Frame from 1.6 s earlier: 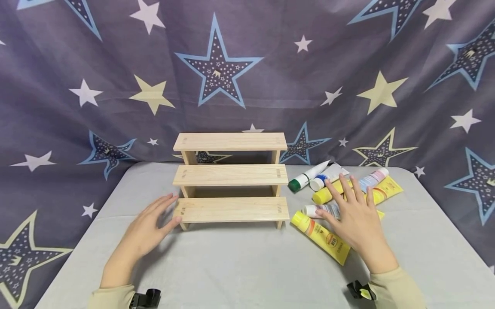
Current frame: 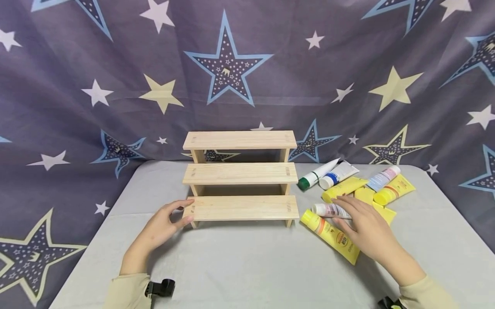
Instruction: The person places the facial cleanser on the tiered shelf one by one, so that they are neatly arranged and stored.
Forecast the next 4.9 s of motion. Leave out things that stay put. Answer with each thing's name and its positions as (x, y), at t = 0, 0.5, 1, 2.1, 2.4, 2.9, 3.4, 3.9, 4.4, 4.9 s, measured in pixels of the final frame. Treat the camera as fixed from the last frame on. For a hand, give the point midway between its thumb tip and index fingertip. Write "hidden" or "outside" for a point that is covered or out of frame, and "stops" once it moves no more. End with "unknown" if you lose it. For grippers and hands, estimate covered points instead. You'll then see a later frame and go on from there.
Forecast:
yellow cleanser tube with orange stripe: (331, 235) (331, 235) (331, 235) (330, 227) (335, 221) (332, 208) (319, 192) (296, 176) (272, 159) (251, 145)
right hand: (328, 209) (332, 231) (331, 237) (335, 226) (340, 213) (330, 195) (316, 178) (293, 160) (269, 141) (247, 126)

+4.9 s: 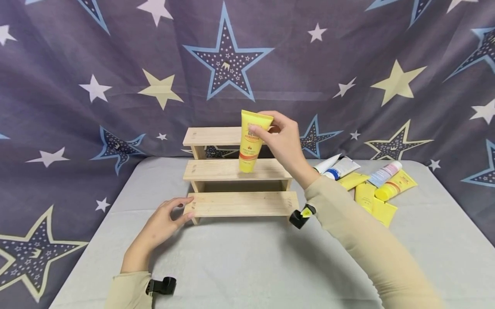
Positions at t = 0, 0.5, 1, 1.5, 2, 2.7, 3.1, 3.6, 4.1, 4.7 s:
yellow cleanser tube with orange stripe: (252, 141) (231, 122) (220, 111) (206, 107) (201, 110) stops
right hand: (248, 121) (225, 101) (212, 91) (197, 88) (191, 91) (197, 94) (221, 102) (280, 128) (343, 161) (380, 196)

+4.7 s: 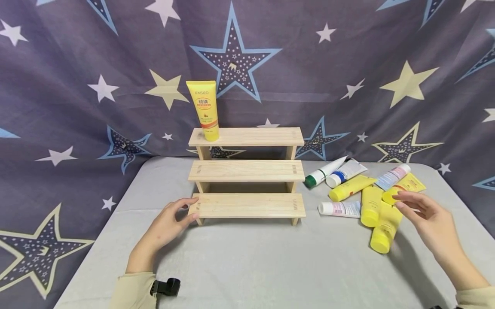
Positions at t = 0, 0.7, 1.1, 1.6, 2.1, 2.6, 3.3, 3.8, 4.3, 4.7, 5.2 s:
plain yellow cleanser tube: (387, 227) (387, 227) (387, 227) (386, 228) (391, 229) (398, 227) (384, 210) (366, 205) (348, 190) (339, 174) (331, 155)
right hand: (388, 199) (394, 221) (392, 219) (386, 217) (393, 216) (398, 217) (383, 205) (364, 200) (347, 187) (335, 172) (326, 155)

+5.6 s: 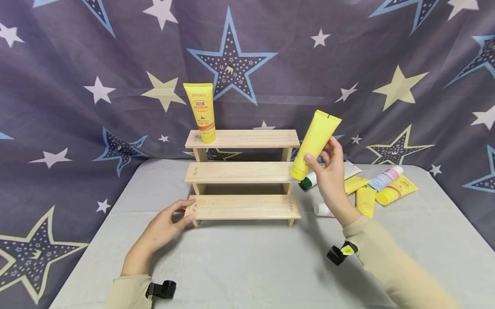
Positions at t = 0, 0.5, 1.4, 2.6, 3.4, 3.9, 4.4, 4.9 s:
plain yellow cleanser tube: (314, 145) (294, 131) (267, 112) (244, 109) stops
right hand: (309, 144) (290, 131) (263, 112) (242, 106) (250, 114) (270, 132) (300, 163) (335, 180)

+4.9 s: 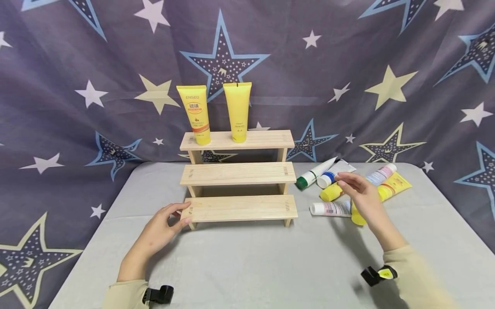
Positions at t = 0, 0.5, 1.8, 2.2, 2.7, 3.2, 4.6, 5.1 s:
plain yellow cleanser tube: (357, 212) (357, 212) (359, 205) (360, 205) (365, 211) (360, 209) (309, 168) (294, 144)
right hand: (330, 179) (358, 189) (353, 200) (359, 198) (364, 204) (359, 203) (307, 165) (293, 143)

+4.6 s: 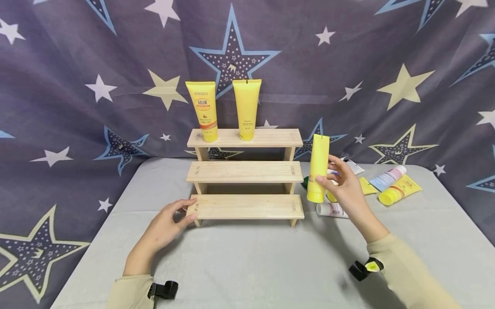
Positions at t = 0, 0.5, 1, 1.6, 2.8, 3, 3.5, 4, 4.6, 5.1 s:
plain yellow cleanser tube: (319, 168) (304, 143) (299, 121) (292, 106) (287, 108) stops
right hand: (316, 166) (302, 143) (296, 122) (287, 107) (282, 109) (282, 111) (294, 117) (313, 141) (336, 177) (345, 199)

